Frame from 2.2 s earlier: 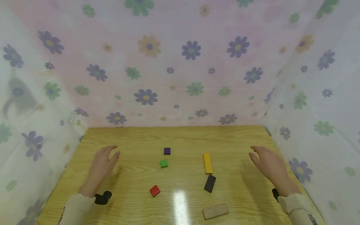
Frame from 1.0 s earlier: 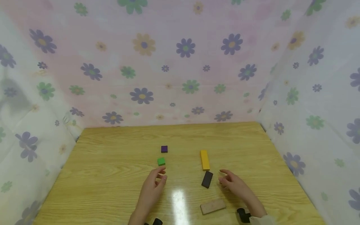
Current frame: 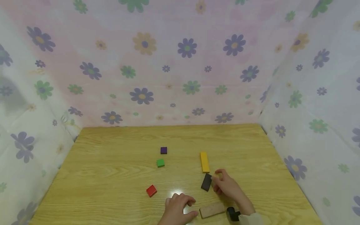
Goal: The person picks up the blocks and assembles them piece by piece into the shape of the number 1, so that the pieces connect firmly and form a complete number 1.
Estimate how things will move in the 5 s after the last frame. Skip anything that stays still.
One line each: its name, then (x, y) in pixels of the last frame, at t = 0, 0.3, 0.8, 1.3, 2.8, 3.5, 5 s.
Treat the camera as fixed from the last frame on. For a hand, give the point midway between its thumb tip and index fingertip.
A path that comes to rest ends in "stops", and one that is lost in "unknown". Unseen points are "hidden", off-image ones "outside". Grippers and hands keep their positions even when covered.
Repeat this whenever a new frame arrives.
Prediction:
natural wood rectangular block: (212, 210) (212, 210) (210, 209) (208, 208) (198, 204) (191, 194) (189, 186)
black rectangular block: (206, 182) (206, 182) (207, 182) (208, 182) (213, 183) (213, 183) (209, 174)
left hand: (200, 208) (206, 213) (205, 214) (205, 212) (195, 207) (188, 196) (188, 187)
right hand: (216, 175) (212, 173) (210, 173) (210, 173) (213, 177) (213, 178) (211, 169)

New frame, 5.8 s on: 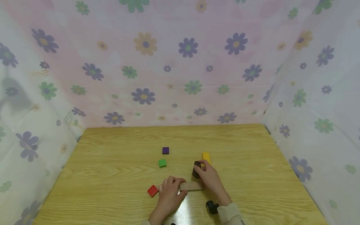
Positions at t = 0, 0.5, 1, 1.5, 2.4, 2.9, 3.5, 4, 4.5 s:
black rectangular block: (197, 169) (193, 170) (191, 172) (190, 173) stops
right hand: (199, 165) (196, 166) (194, 168) (193, 169) (194, 170) (193, 170) (191, 173) stops

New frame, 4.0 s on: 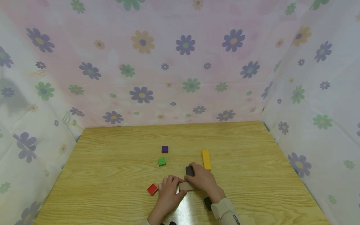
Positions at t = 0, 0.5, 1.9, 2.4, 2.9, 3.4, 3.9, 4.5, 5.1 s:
right hand: (190, 172) (190, 173) (194, 170) (201, 168) (208, 162) (212, 159) (212, 158) (211, 156) (209, 156)

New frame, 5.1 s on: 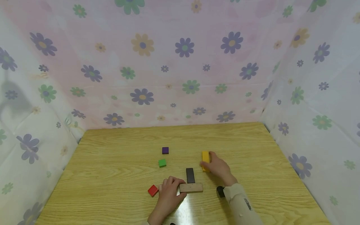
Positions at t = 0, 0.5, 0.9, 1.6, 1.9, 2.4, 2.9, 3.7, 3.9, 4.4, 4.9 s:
yellow rectangular block: (206, 161) (207, 161) (208, 161) (201, 161) (198, 160) (193, 158) (191, 157) stops
right hand: (210, 157) (211, 157) (212, 156) (205, 155) (202, 154) (197, 153) (194, 152) (192, 153) stops

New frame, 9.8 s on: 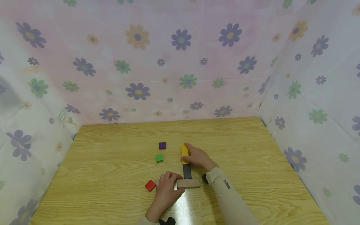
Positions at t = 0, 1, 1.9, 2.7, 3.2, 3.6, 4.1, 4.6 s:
right hand: (186, 151) (187, 151) (188, 150) (192, 147) (189, 148) (180, 152) (168, 156) (163, 156)

